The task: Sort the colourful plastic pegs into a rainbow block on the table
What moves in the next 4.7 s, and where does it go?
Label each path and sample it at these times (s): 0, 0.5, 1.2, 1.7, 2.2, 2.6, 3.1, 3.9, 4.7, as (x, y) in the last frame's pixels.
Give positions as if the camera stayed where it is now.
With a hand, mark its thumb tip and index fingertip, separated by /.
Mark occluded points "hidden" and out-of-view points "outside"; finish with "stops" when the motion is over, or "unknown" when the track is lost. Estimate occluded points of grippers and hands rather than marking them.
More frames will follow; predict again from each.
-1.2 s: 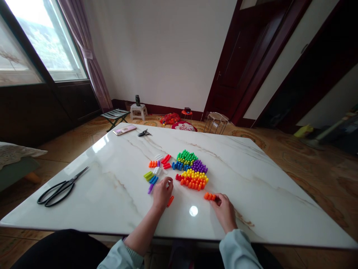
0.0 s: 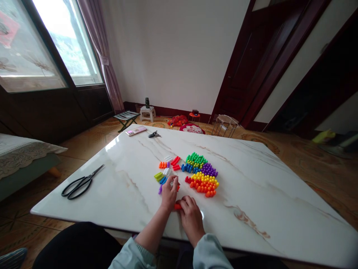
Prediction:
orange peg cluster: (178, 206) (188, 201) (196, 189) (196, 189) (196, 189) hidden hidden hidden hidden
orange peg cluster: (178, 188) (179, 188) (180, 188) (180, 193) (183, 195) (195, 192) (197, 196) (194, 192) (194, 192)
left hand: (177, 178)/(178, 178) (178, 178)/(179, 179) (179, 179)/(180, 180) (179, 179)/(181, 181) (181, 180)/(183, 182) (184, 184)/(186, 185) (180, 182)/(185, 182) (180, 190)/(184, 181) (175, 180)/(178, 177)
right hand: (181, 207)/(176, 204) (190, 201)/(189, 199) (194, 198)/(192, 194) (181, 198)/(179, 188) (181, 199)/(180, 195) (196, 195)/(195, 193) (199, 198)/(199, 194) (191, 196)/(190, 189) (179, 195)/(178, 190)

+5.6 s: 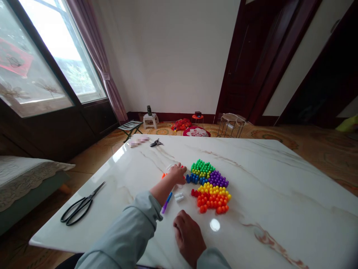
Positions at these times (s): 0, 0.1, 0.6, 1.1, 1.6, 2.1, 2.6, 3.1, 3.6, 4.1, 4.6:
orange peg cluster: (164, 176) (164, 176) (164, 176) (167, 176) (157, 175) (185, 211) (221, 223) (214, 215) (211, 209) stops
bunch of red pegs: (184, 172) (184, 173) (183, 176) (178, 186) (178, 186) (178, 186) (178, 186) (178, 186) (178, 186) (178, 186) (180, 183)
left hand: (184, 182)/(185, 172) (185, 182)/(185, 172) (181, 179)/(184, 175) (170, 178)/(175, 171) (157, 173)/(159, 175) (179, 210)/(181, 208) (191, 222)/(196, 222) (191, 222)/(197, 223) (191, 224)/(197, 223) (186, 220)/(191, 218) (177, 192)/(179, 183)
right hand: (181, 231)/(176, 230) (181, 231)/(176, 229) (181, 231)/(175, 229) (180, 229)/(175, 229) (178, 227)/(174, 228) (184, 217)/(183, 211) (222, 224)/(217, 218) (218, 230)/(215, 225) (211, 223)/(208, 216) (197, 226)/(199, 233) (196, 225)/(197, 234)

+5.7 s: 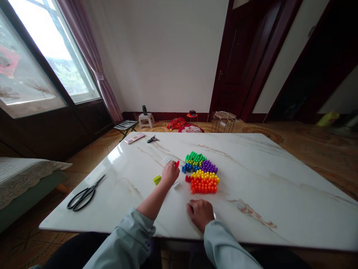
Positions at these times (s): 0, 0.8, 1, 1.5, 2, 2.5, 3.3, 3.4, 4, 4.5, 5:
bunch of red pegs: (177, 164) (184, 173) (194, 174) (190, 175) (181, 176) (181, 173) (181, 176) (181, 176) (185, 183) (176, 178) (184, 184)
left hand: (177, 169)/(177, 166) (189, 181)/(184, 180) (198, 178)/(193, 179) (188, 173)/(183, 177) (181, 177)/(183, 174) (185, 177)/(185, 176) (184, 180)/(185, 178) (183, 179)/(185, 175) (182, 171)/(182, 172) (178, 159)/(188, 170) (184, 164)/(189, 172)
right hand: (190, 204)/(192, 210) (194, 171)/(193, 168) (194, 173)/(194, 169) (199, 172)/(196, 171) (188, 180)/(189, 182) (187, 172)/(186, 172) (184, 175)/(183, 174) (185, 175)/(184, 174) (189, 184)/(187, 184) (178, 179)/(175, 175) (185, 172)/(184, 174)

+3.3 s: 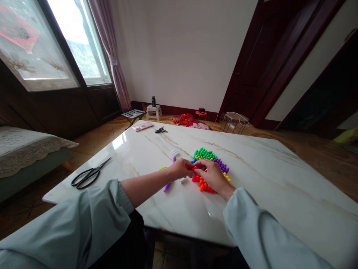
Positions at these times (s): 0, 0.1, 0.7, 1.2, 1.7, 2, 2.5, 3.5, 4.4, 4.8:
bunch of red pegs: (192, 169) (192, 169) (194, 177) (188, 171) (196, 178) stops
lime green pegs: (163, 169) (163, 169) (163, 169) (163, 169) (163, 169) (163, 169) (163, 169) (188, 173) (193, 169) (189, 172)
left hand: (195, 175)/(196, 173) (194, 173)/(196, 169) (193, 165)/(192, 166) (191, 151)/(202, 164) (198, 157)/(202, 166) (194, 159)/(193, 164) (172, 165)/(173, 161) (186, 172)/(186, 170) (194, 168)/(193, 172) (186, 171)/(186, 173)
right hand: (196, 169)/(194, 168) (197, 169)/(195, 168) (198, 179)/(195, 179) (189, 172)/(186, 168) (197, 166)/(196, 167) (202, 173)/(199, 174) (199, 180)/(196, 183) (188, 177)/(184, 164) (192, 171)/(191, 170) (192, 188)/(189, 167)

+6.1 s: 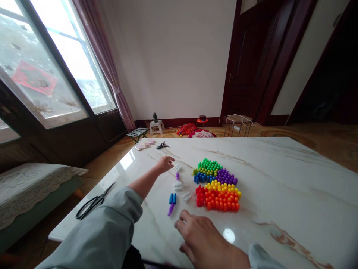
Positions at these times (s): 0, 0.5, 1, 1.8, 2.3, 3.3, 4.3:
purple peg: (177, 176) (175, 176) (169, 194) (184, 194) (192, 185) (238, 180) hidden
joined purple pegs: (171, 209) (171, 209) (171, 209) (184, 196) (191, 185) (192, 185) (194, 186)
left hand: (172, 166)/(174, 162) (172, 179)/(179, 176) (169, 197)/(170, 194) (187, 203)/(184, 197) (194, 191)/(194, 187) (195, 190)/(192, 188) (197, 191)/(196, 188)
right hand: (185, 249)/(180, 237) (185, 250)/(183, 240) (192, 228)/(190, 219) (190, 197)/(187, 187) (192, 185)/(190, 182) (239, 184)/(235, 182) (193, 187)/(191, 184)

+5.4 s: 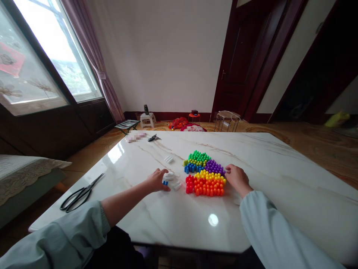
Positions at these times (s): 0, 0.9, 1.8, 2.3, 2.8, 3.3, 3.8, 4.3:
joined purple pegs: (227, 171) (207, 165) (208, 167) (209, 169) hidden hidden hidden hidden
white peg cluster: (169, 177) (171, 171) (185, 170) (194, 172) stops
white peg cluster: (169, 160) (169, 160) (169, 160) (169, 160) (171, 159) (171, 165) (172, 168) (175, 172)
left hand: (169, 190)/(169, 172) (171, 170)/(171, 171) (183, 170)/(185, 169) (192, 172)/(193, 171) (172, 160)/(176, 153) (170, 169)/(173, 164) (170, 170)/(172, 166) (169, 171)/(174, 173)
right hand: (228, 174)/(226, 170) (204, 168)/(201, 164) (198, 170)/(194, 165) (203, 169)/(199, 163) (202, 170)/(199, 167) (203, 171)/(199, 165) (203, 172)/(198, 166) (202, 173)/(197, 169)

